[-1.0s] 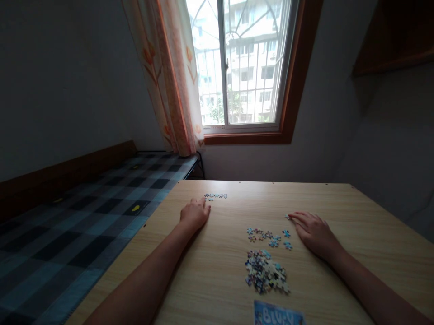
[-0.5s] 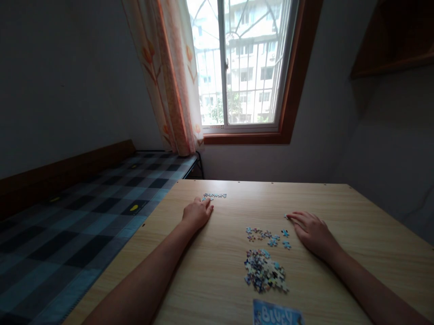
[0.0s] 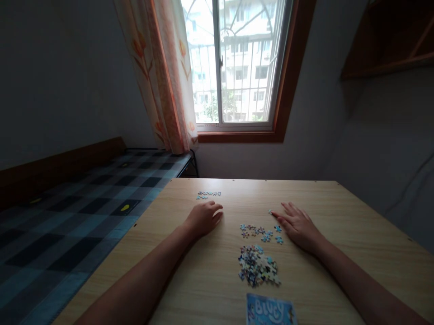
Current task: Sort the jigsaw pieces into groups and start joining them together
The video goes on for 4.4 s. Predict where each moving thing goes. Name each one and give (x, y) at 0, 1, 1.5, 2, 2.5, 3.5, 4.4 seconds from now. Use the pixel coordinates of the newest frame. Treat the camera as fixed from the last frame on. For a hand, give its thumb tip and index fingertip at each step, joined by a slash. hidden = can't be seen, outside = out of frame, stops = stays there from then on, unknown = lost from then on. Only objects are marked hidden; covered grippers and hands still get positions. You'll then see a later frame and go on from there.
small pale jigsaw piece: (270, 213) (275, 218) (239, 206) (214, 198) stops
left hand: (222, 213)/(222, 211) (259, 217)/(263, 213) (222, 211)/(217, 211) (218, 210)/(213, 203) (218, 208)/(212, 202) stops

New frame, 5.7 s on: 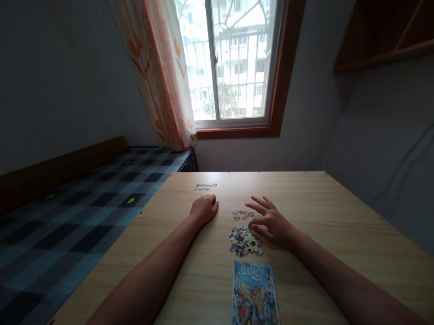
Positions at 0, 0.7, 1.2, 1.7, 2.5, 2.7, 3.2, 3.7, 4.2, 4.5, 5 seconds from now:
blue-grey jigsaw piece: hidden hidden hidden (232, 238) (218, 231) (210, 222) (217, 212) (215, 203) (213, 194) (212, 190) (211, 189)
left hand: (217, 202)/(214, 206) (223, 206)/(216, 212) (233, 228)/(220, 227) (232, 240)/(222, 233) (212, 237)/(213, 231) (206, 226)/(209, 225) (212, 211)/(218, 211) unknown
right hand: (252, 228)/(250, 230) (253, 226)/(251, 229) (252, 232)/(256, 230) (250, 231)/(249, 230) (256, 216)/(255, 219) (268, 204)/(266, 205) (272, 203)/(269, 203) (272, 203)/(268, 203) (270, 203)/(266, 204) stops

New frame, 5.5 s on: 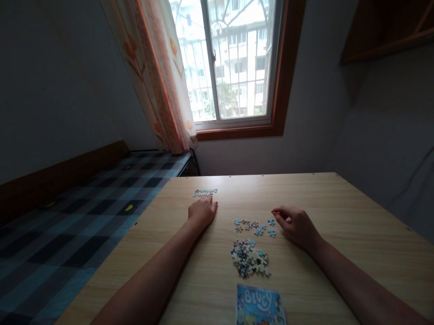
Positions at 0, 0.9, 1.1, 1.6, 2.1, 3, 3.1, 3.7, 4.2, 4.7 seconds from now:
dark blue jigsaw piece: hidden hidden hidden hidden hidden (249, 271) (249, 271) (238, 274) (224, 270) (224, 270)
left hand: (215, 202)/(212, 197) (219, 201)/(215, 198) (225, 204)/(218, 209) (229, 212)/(220, 218) (229, 212)/(219, 218) (229, 212)/(220, 218) (229, 212)/(220, 218) (229, 212)/(221, 218) (223, 255)/(214, 247) (222, 264)/(214, 251)
right hand: (275, 214)/(272, 216) (274, 218)/(271, 220) (267, 244)/(265, 246) (266, 272)/(257, 272) (257, 272)/(248, 275) (267, 272)/(259, 274) (265, 271)/(254, 273) (240, 278)/(239, 277) (278, 211)/(272, 209) (276, 213)/(270, 212)

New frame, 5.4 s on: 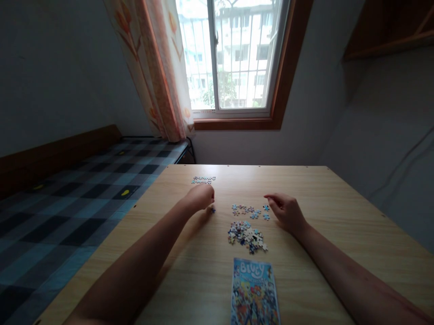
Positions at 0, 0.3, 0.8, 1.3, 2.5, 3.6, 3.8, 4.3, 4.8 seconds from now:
dark blue jigsaw piece: (213, 208) (214, 209) (217, 192) (214, 184) stops
light blue jigsaw piece: hidden hidden hidden hidden hidden hidden hidden (238, 217) (231, 211)
left hand: (211, 204)/(211, 207) (211, 213)/(213, 209) (214, 194)/(214, 198) (219, 192)/(215, 187) (220, 190)/(213, 184) (224, 197)/(217, 204) (232, 209)/(220, 212) (234, 209)/(224, 213) (232, 213)/(224, 217)
right hand: (270, 200)/(264, 198) (269, 200)/(264, 198) (269, 200)/(263, 199) (268, 200)/(262, 199) (267, 201)/(261, 199) (254, 224)/(250, 226) (251, 221)/(247, 222) (265, 200)/(256, 192) (275, 192)/(268, 187)

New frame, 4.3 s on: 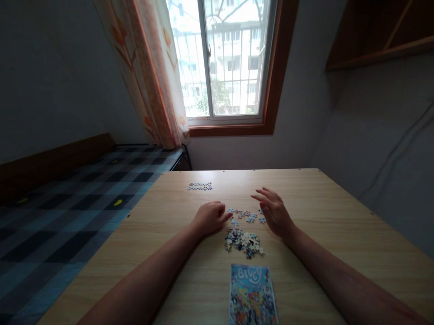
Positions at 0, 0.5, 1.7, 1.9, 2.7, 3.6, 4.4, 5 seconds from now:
light blue jigsaw piece: (235, 222) (227, 217) (202, 203) (200, 202) (186, 194) stops
left hand: (231, 215)/(220, 219) (228, 218)/(221, 223) (198, 194)/(193, 199) (203, 201)/(201, 204) (183, 196)/(184, 196) (186, 196)/(190, 197) (188, 196)/(193, 194) (230, 228)/(239, 224)
right hand: (260, 204)/(251, 197) (270, 196)/(263, 191) (271, 197)/(263, 194) (270, 197)/(263, 194) (267, 200)/(261, 200) (267, 202)/(261, 202) (263, 206)/(256, 206) (252, 225)/(244, 226)

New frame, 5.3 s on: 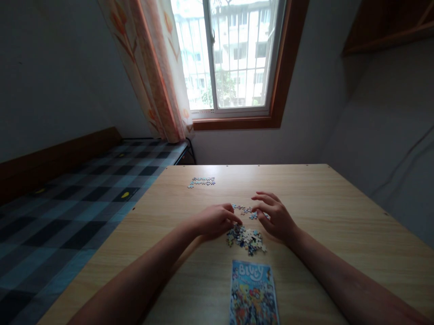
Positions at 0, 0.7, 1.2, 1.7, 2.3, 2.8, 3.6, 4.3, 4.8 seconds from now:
small patterned jigsaw piece: (239, 226) (235, 213) (199, 194) (198, 193) (196, 187) stops
left hand: (232, 224)/(243, 226) (234, 211)/(235, 213) (199, 193)/(199, 196) (195, 199)/(198, 196) (198, 197)/(198, 189) (198, 197)/(197, 190) (216, 203)/(215, 203) (225, 215)/(214, 219) (234, 212)/(230, 214)
right hand: (258, 211)/(252, 213) (258, 208)/(253, 211) (259, 208)/(254, 210) (259, 209)/(253, 211) (259, 209)/(253, 210) (259, 209)/(253, 210) (252, 220)/(247, 218) (247, 216)/(246, 218) (247, 215)/(245, 216)

